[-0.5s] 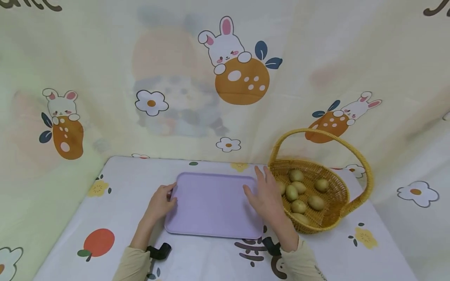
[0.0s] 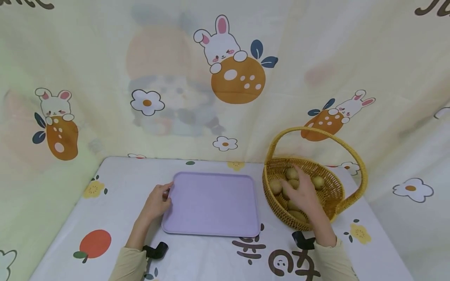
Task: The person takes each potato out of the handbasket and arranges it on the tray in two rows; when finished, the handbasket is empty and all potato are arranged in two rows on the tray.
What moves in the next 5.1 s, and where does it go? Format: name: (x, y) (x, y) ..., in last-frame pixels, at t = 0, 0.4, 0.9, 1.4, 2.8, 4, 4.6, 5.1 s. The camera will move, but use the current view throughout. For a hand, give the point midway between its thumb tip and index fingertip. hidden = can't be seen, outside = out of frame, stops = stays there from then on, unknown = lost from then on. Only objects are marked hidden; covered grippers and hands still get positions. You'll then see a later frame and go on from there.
yellow-brown potato: (311, 200) (311, 200) (310, 200) (308, 197) (289, 182) (231, 175) (208, 179) (197, 184)
right hand: (294, 171) (308, 178) (314, 189) (314, 191) (296, 177) (239, 171) (217, 175) (206, 181)

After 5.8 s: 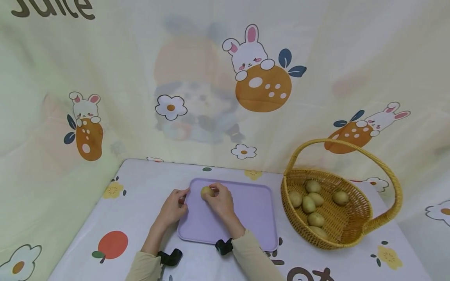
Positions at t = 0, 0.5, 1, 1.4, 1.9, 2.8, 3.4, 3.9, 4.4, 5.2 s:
yellow-brown potato: (316, 219) (316, 219) (316, 219) (316, 219) (315, 219) (315, 219) (315, 216) (313, 201) (284, 194) (251, 190)
right hand: (215, 190) (220, 186) (238, 181) (265, 176) (306, 187) (322, 211) (324, 210) (317, 197) (293, 189) (260, 185)

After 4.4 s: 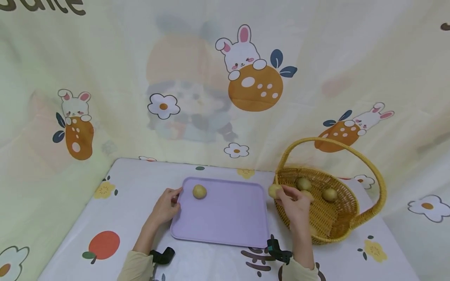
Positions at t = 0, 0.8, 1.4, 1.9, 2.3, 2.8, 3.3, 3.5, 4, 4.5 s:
yellow-brown potato: (276, 191) (244, 189) (221, 193) (216, 193) stops
right hand: (285, 187) (253, 183) (230, 189) (224, 189) stops

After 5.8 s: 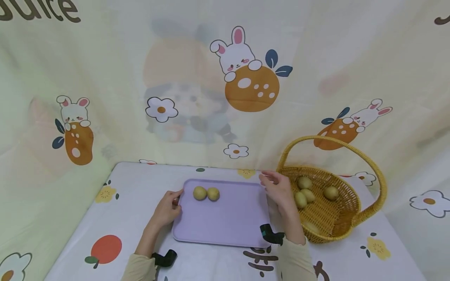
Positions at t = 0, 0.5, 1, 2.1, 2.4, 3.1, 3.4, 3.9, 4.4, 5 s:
oblong yellow-brown potato: (311, 228) (311, 226) (310, 224) (291, 197) (281, 188) (238, 188) (231, 191) (226, 193) stops
right hand: (267, 173) (312, 192) (310, 214) (297, 191) (287, 183) (246, 183) (238, 186) (233, 189) (233, 187) (237, 185)

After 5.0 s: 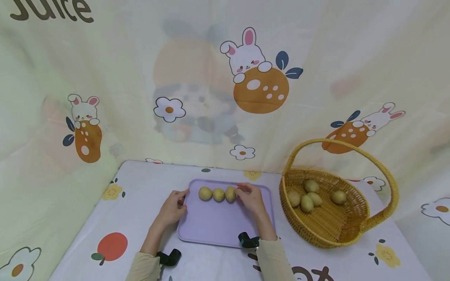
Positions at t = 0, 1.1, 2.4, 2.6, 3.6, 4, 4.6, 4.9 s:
yellow-brown potato: (316, 200) hidden (317, 203) (317, 204) (293, 189) (273, 185) (248, 195) (244, 197)
right hand: (243, 186) (303, 180) (325, 198) (326, 197) (304, 181) (283, 177) (257, 188) (253, 190)

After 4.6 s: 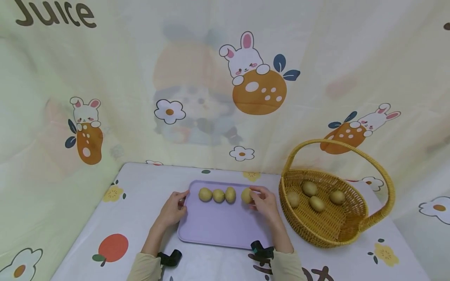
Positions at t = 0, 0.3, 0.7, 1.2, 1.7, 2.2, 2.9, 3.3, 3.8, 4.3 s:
right hand: (256, 188) (253, 190) (252, 193) (252, 191) (253, 191) (259, 187) (295, 176) (302, 187) (300, 192) (301, 193)

